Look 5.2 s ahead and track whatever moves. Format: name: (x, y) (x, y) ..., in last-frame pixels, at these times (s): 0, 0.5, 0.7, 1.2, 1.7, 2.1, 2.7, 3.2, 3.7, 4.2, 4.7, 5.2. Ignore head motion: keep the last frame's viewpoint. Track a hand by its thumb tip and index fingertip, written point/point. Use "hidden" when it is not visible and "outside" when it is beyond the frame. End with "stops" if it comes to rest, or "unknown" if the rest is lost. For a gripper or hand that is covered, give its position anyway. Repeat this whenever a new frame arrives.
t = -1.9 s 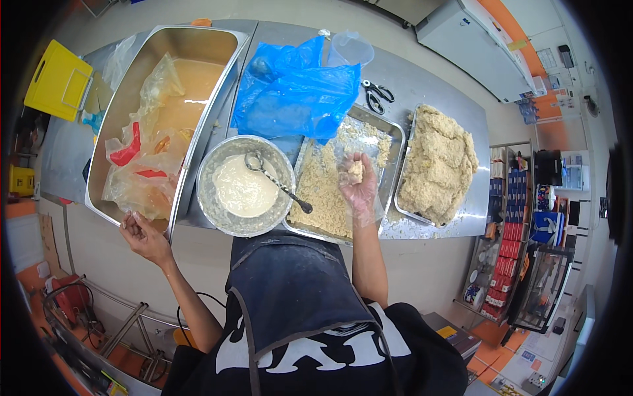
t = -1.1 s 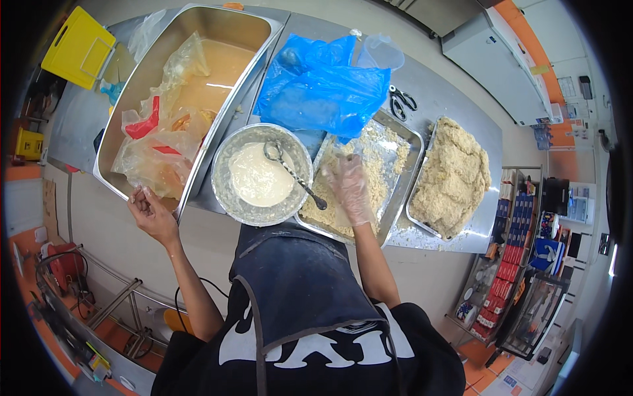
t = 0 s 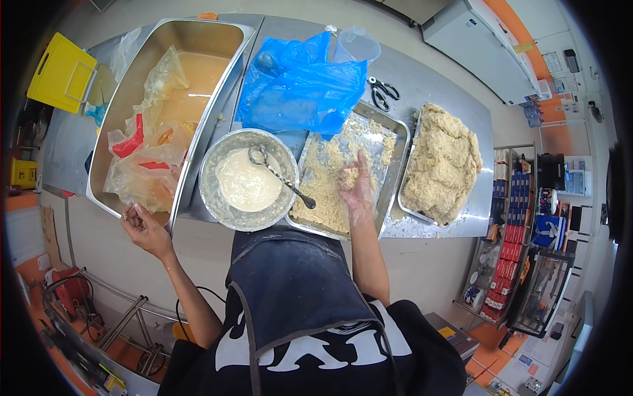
small crumb-coated dough ball: (348, 176) (350, 179) (350, 179) (364, 184) (377, 206) (389, 208) (374, 220) (380, 223) (382, 207) (383, 191) (384, 176) (383, 195)
right hand: (359, 151)/(348, 153) (355, 157)/(346, 154) (360, 161)/(351, 155) (376, 164)/(367, 158) (387, 189)/(376, 182) (397, 188)/(394, 180) (370, 215)/(378, 215) (379, 205)/(376, 206) (394, 175)/(384, 179) (377, 139)/(385, 133) (395, 159)/(387, 155) (395, 171)/(388, 175)

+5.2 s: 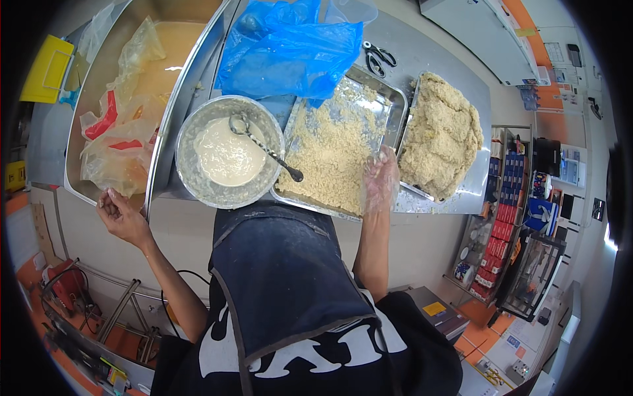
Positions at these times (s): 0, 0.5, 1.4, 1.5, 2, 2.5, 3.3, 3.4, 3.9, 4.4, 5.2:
small crumb-coated dough ball: (377, 166) (380, 182) (375, 185) (376, 184) (384, 171) (378, 180) (377, 174) (377, 174) (376, 165) (377, 178) (370, 185)
right hand: (390, 142)/(381, 145) (395, 168)/(386, 159) (388, 162)/(385, 171) (384, 163)/(378, 164) (398, 150)/(390, 149) (388, 157)/(384, 173) (389, 153)/(385, 162) (388, 154)/(387, 167) (390, 158)/(381, 150) (391, 157)/(386, 164) (348, 180)/(355, 170)

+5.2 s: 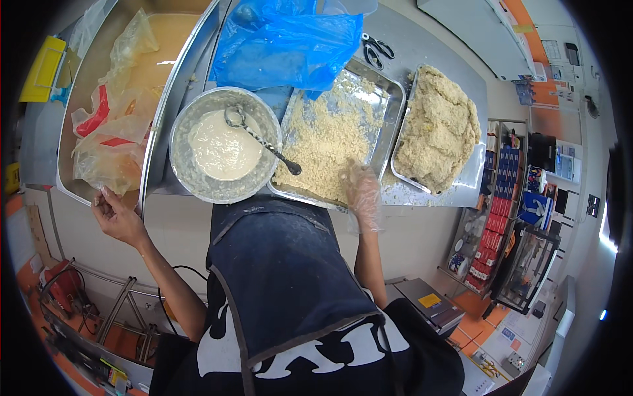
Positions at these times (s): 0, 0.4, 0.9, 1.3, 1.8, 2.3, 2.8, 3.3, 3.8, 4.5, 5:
small crumb-coated dough ball: (368, 178) (364, 181) (365, 167) (370, 168) (372, 163) (370, 166) (365, 168) (360, 170) (355, 172) (353, 153) (365, 154)
right hand: (345, 172)/(353, 162) (366, 167)/(364, 161) (384, 147)/(372, 142) (382, 144)/(375, 147) (385, 146)/(370, 142) (384, 140)/(377, 150) (320, 166)/(336, 155) (328, 160)/(335, 150) (378, 147)/(360, 149) (369, 132)/(354, 129) (377, 128)/(367, 135)

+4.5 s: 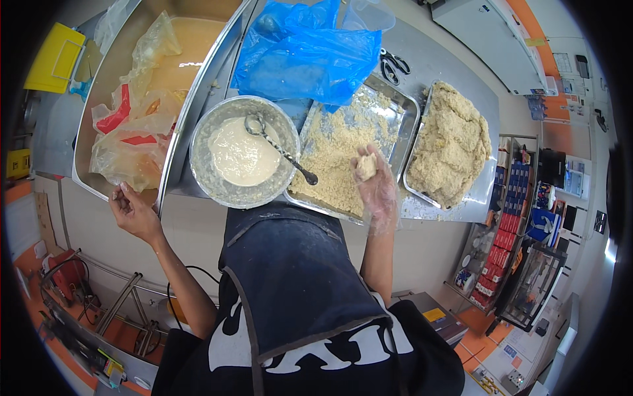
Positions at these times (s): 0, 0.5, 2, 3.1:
right hand: (384, 147)/(370, 143) (391, 142)/(382, 149) (322, 162)/(333, 132) (333, 155)/(349, 127)

